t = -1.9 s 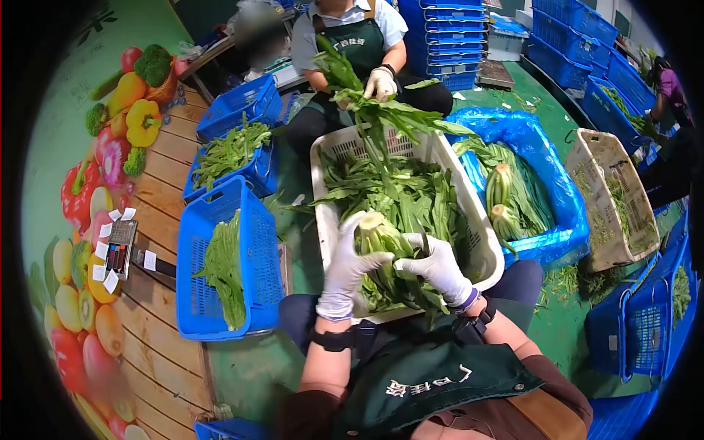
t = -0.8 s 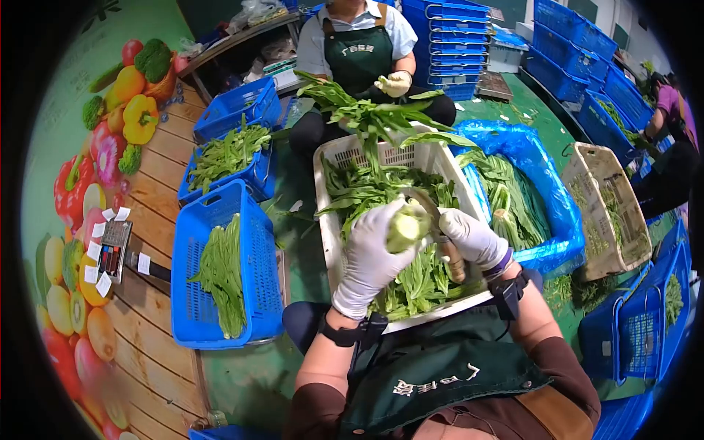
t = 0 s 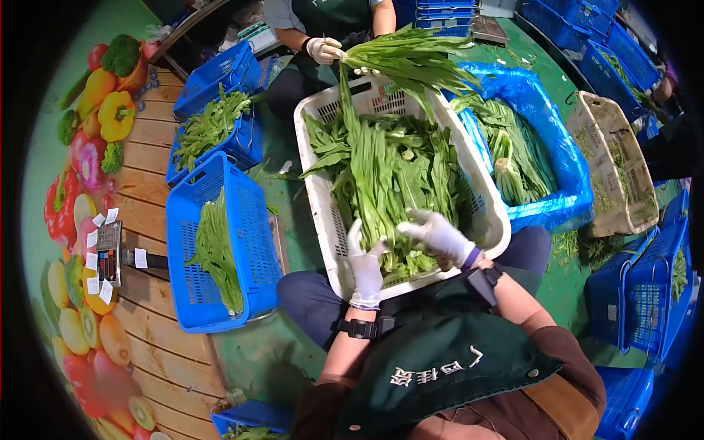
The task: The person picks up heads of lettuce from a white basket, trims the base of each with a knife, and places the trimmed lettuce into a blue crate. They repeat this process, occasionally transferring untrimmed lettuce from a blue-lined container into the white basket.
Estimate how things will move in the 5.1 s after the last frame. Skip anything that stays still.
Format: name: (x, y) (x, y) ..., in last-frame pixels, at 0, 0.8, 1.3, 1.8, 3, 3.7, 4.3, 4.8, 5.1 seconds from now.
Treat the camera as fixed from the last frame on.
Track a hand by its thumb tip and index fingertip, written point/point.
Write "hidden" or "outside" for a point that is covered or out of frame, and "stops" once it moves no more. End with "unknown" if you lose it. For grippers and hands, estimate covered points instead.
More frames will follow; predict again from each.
small curved knife: (438, 255) (428, 215) (379, 237) (404, 221) (384, 236) (435, 212) (422, 221) stops
head of long-leaf lettuce: (372, 187) (371, 174) (349, 154) (352, 171) (344, 193) (362, 208) (355, 200) (359, 203) (372, 180)
left hand: (379, 239)/(362, 221) (375, 225)/(374, 214) (366, 225)/(383, 214) (369, 217)/(388, 210) (365, 232)/(371, 219) (381, 214)/(392, 214) (387, 229)/(397, 215) (363, 224)/(379, 216) (364, 223)/(377, 216)
right hand: (400, 231)/(412, 211) (408, 214)/(413, 220) (382, 239)/(390, 231) (393, 223)/(400, 223) (387, 251)/(395, 224) (419, 215)/(423, 218) (406, 233)/(413, 213) (394, 259)/(399, 230) (390, 231)/(408, 197)

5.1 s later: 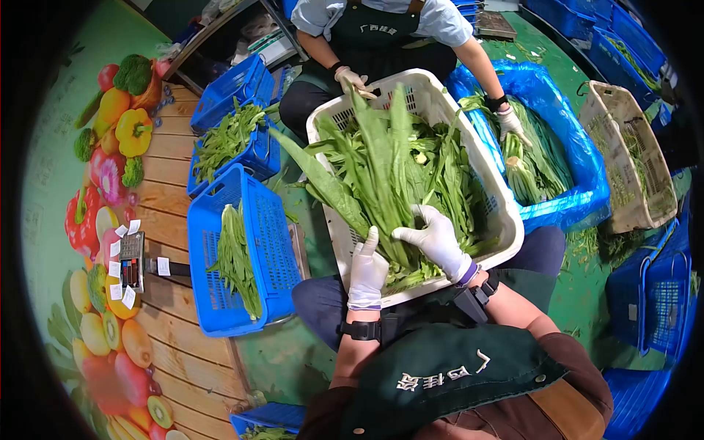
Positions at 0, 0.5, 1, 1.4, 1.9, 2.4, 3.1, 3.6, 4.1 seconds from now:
small curved knife: (434, 224) (437, 224) (434, 224) (431, 224) (439, 257) (437, 257) (436, 252) (435, 250) (382, 225)
head of long-leaf lettuce: (376, 187) (387, 214) (393, 214) (395, 208) (402, 211) (407, 214) (402, 226) (392, 225) (357, 204)
left hand: (370, 229)/(384, 222) (374, 235)/(389, 230) (402, 242)/(397, 225) (403, 237)/(384, 215) (410, 242)/(389, 219) (409, 242)/(385, 219) (389, 237)/(360, 221) (366, 241)/(340, 221) (374, 234)/(375, 218)
right hand: (395, 237)/(413, 203) (414, 228)/(413, 215) (406, 234)/(425, 203) (416, 232)/(416, 222) (413, 223)/(414, 213) (418, 224)/(415, 219) (426, 224)/(423, 223) (430, 218)/(427, 216) (384, 258)/(398, 191)

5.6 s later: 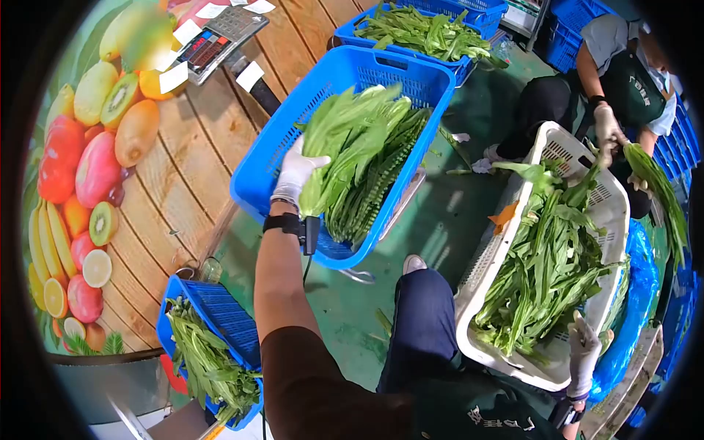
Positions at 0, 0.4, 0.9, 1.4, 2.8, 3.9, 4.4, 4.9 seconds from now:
small curved knife: hidden hidden hidden (629, 346) hidden (609, 364) (578, 351) hidden
head of long-leaf lettuce: (343, 137) (350, 155) stops
head of long-leaf lettuce: (600, 350) (600, 350) (600, 350) (607, 363) (565, 365) (564, 288) (564, 277) (568, 274)
left hand: (329, 155)/(314, 130) (363, 214)/(358, 212) (396, 176)/(391, 175) (586, 313)/(592, 286) (596, 363)/(598, 348) (564, 321)/(567, 320) (557, 329)/(567, 311) (552, 331)/(555, 312)
right hand: (574, 333)/(578, 319) (572, 325)/(575, 313) (617, 378)/(619, 373) (625, 354)/(623, 355) (596, 340)/(610, 315) (601, 358)/(600, 362) (570, 351)/(566, 354) (547, 362)/(555, 357)

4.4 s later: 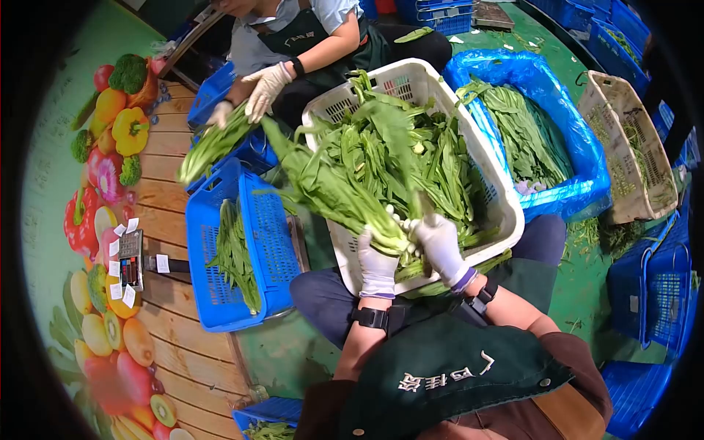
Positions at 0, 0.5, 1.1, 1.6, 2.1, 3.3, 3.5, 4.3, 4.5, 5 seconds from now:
small curved knife: (427, 214) hidden hidden hidden (421, 225) (381, 243) (389, 239) (408, 224) (413, 220) (407, 209)
head of long-leaf lettuce: (341, 196) (343, 190) (360, 216) (362, 186) (352, 191) (346, 185) (341, 181) (348, 196) (345, 191) (336, 182)
left hand: (365, 228)/(377, 205) (353, 237)/(378, 215) (359, 243)/(370, 234) (358, 231)/(378, 215) (354, 209)/(369, 198) (351, 225)/(370, 205) (367, 221)/(374, 211) (356, 216)/(371, 207) (355, 214)/(364, 205) (341, 221)/(357, 209)
right hand: (412, 224)/(415, 228) (395, 252)/(409, 241) (487, 186)/(493, 189) (390, 258)/(398, 240) (407, 229)/(412, 232) (389, 248)/(400, 225) (399, 243)/(406, 226) (393, 246)/(400, 240) (405, 231)/(406, 237) (380, 238)/(390, 233)

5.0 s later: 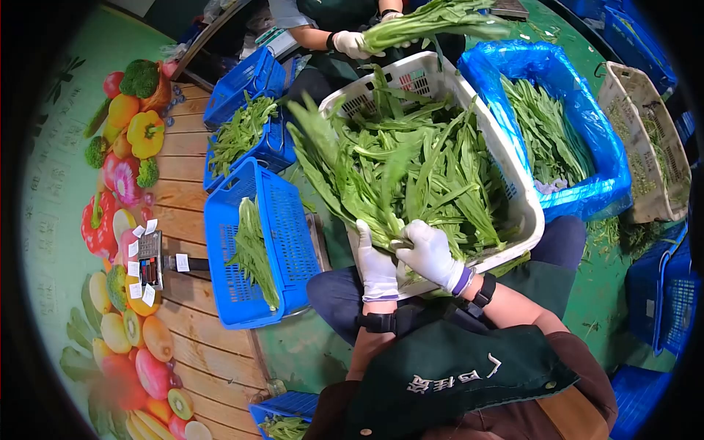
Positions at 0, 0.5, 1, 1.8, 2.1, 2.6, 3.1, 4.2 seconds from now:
small curved knife: (423, 213) (416, 201) (443, 193) (446, 204) (456, 236) (452, 236) (391, 255) (416, 198)
head of long-leaf lettuce: (350, 185) (389, 196) (406, 211) (405, 213) (365, 228) (355, 256) (324, 222) (320, 217)
left hand: (356, 224)/(372, 211) (391, 239)/(402, 223) (396, 233)/(416, 242) (384, 238)/(403, 234) (348, 253)/(381, 242) (329, 279)/(372, 273) (321, 235)/(332, 217) (366, 206)/(381, 195)
right hand: (395, 242)/(405, 237) (401, 222)/(410, 191) (420, 204)/(428, 196) (425, 216)/(426, 199) (442, 201)/(438, 186) (436, 199)/(420, 196) (378, 272)/(380, 226) (411, 213)/(411, 222)

